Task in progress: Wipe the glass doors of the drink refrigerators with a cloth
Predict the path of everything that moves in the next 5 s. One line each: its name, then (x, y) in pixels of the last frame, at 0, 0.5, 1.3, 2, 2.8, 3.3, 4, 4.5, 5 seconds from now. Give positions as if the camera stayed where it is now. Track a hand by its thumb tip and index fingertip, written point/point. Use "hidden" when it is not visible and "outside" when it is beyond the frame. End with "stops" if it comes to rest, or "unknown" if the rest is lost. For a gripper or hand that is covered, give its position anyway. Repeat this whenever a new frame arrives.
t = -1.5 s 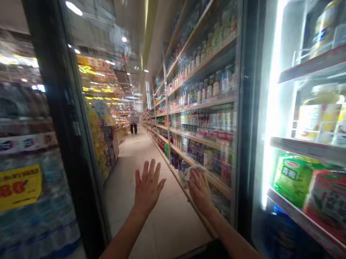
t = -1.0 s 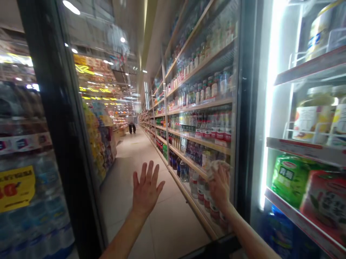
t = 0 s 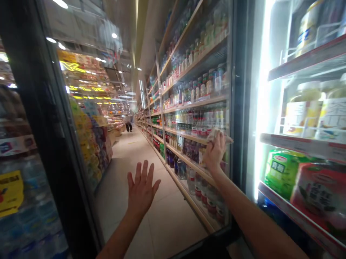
grey-white cleaning cloth: (218, 138) (187, 142) (163, 142) (139, 137) (106, 87) (141, 103) (195, 97) (216, 103) (222, 112)
left hand: (157, 179)/(153, 166) (156, 180)/(154, 166) (166, 156)/(164, 141) (137, 148)/(147, 138) (120, 111)/(124, 96) (128, 122)/(108, 98) (128, 127)/(115, 108) (138, 129)/(124, 113) (138, 129)/(126, 112)
right hand: (208, 148)/(213, 135) (185, 153)/(182, 141) (169, 156)/(164, 144) (187, 150)/(184, 139) (189, 151)/(184, 141) (130, 112)/(123, 98) (186, 101)/(185, 90) (203, 106)/(206, 94) (211, 113)/(218, 104)

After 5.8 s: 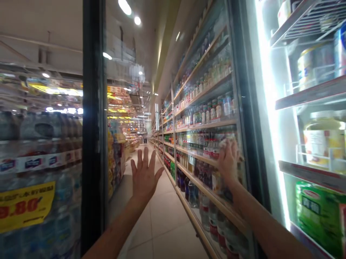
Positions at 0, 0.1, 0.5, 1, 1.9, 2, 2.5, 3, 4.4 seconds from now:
grey-white cleaning cloth: (229, 145) (216, 149) (235, 160) (227, 165) (216, 171) (194, 186) (226, 154) (219, 110) (125, 122)
left hand: (161, 166)/(155, 150) (161, 166)/(155, 150) (164, 178)/(159, 161) (165, 182)/(160, 166) (166, 185)/(162, 170) (166, 186)/(161, 170) (158, 178)/(155, 163) (141, 142)/(137, 129) (90, 149)/(90, 134)
right hand: (218, 150)/(222, 139) (210, 158)/(211, 146) (227, 164)/(235, 153) (219, 174)/(224, 162) (211, 182)/(212, 169) (195, 196)/(186, 186) (220, 157)/(219, 145) (212, 115)/(213, 108) (123, 134)/(111, 127)

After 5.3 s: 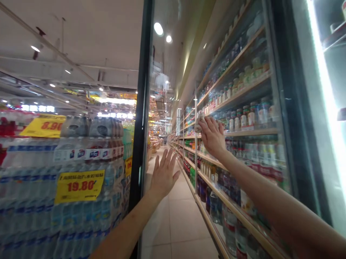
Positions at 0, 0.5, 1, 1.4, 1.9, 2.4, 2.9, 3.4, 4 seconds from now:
grey-white cleaning cloth: (208, 125) (221, 137) (236, 146) (257, 152) (252, 159) (222, 161) (160, 141) (166, 138) (192, 149)
left hand: (178, 169)/(177, 154) (186, 170)/(181, 154) (188, 175)/(184, 159) (189, 176)/(185, 161) (189, 176)/(184, 160) (213, 177)/(214, 161) (165, 145)/(163, 135) (170, 142)/(169, 132) (193, 157)/(195, 147)
right hand: (202, 137)/(198, 127) (214, 149)/(210, 138) (226, 153)/(226, 141) (246, 161)/(253, 148) (246, 169)/(249, 156) (221, 172)/(223, 155) (244, 166)/(245, 153) stops

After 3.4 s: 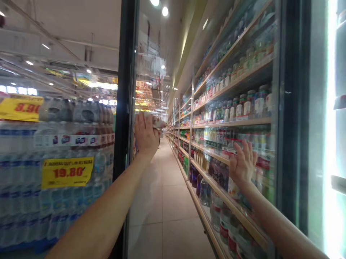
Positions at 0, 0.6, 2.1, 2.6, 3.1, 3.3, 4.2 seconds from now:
grey-white cleaning cloth: (153, 124) (182, 137) (204, 137) (229, 144) (255, 176) (256, 166) (200, 163)
left hand: (158, 129)/(157, 118) (182, 144)/(185, 135) (205, 148)/(210, 138) (227, 157)/(233, 148) (252, 181)/(262, 174) (256, 175)/(263, 168) (197, 181)/(207, 174)
right hand: (232, 156)/(234, 144) (232, 156)/(235, 144) (239, 169)/(240, 154) (264, 177)/(267, 162) (278, 185)/(280, 170) (277, 186)/(279, 170) (230, 180)/(230, 165)

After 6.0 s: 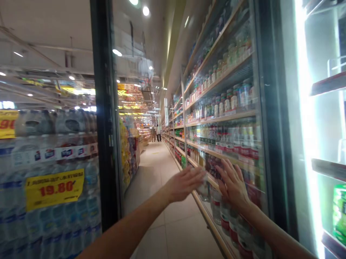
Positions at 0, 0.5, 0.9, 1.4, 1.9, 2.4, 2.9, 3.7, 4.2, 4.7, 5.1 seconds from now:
grey-white cleaning cloth: (200, 180) (197, 145) (205, 142) (232, 175) (225, 140) (222, 132) (186, 148) (171, 142) (172, 118) (189, 116) (231, 110)
left hand: (194, 184)/(204, 177) (196, 158)/(202, 148) (204, 152)/(211, 143) (226, 173)/(233, 169) (226, 156)/(232, 150) (222, 144)/(227, 136) (180, 147)/(188, 140) (168, 145)/(176, 136) (150, 135)/(138, 118) (149, 135)/(139, 120) (158, 145)/(148, 130)
right hand: (221, 177)/(217, 164) (227, 174)/(225, 161) (231, 173)/(231, 159) (247, 174)/(250, 160) (250, 172)/(256, 157) (253, 173)/(259, 158) (233, 169)/(238, 154) (210, 163)/(210, 148) (164, 131)/(157, 121) (184, 128)/(177, 117) (222, 120)/(225, 108)

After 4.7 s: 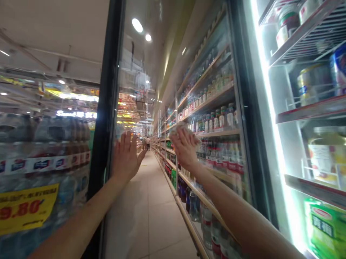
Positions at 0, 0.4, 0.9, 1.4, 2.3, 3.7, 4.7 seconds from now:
grey-white cleaning cloth: (183, 134) (220, 131) (196, 162) (188, 189) (200, 212) (225, 200) (128, 258)
left hand: (145, 151)/(137, 135) (153, 161)/(144, 145) (163, 195)/(157, 176) (162, 210)/(157, 191) (164, 226)/(159, 207) (162, 232)/(159, 212) outside/(95, 251)
right hand: (178, 145)/(173, 135) (212, 139)/(215, 129) (193, 174)/(191, 160) (187, 204)/(180, 190) (199, 231)/(190, 215) (211, 219)/(215, 202) outside

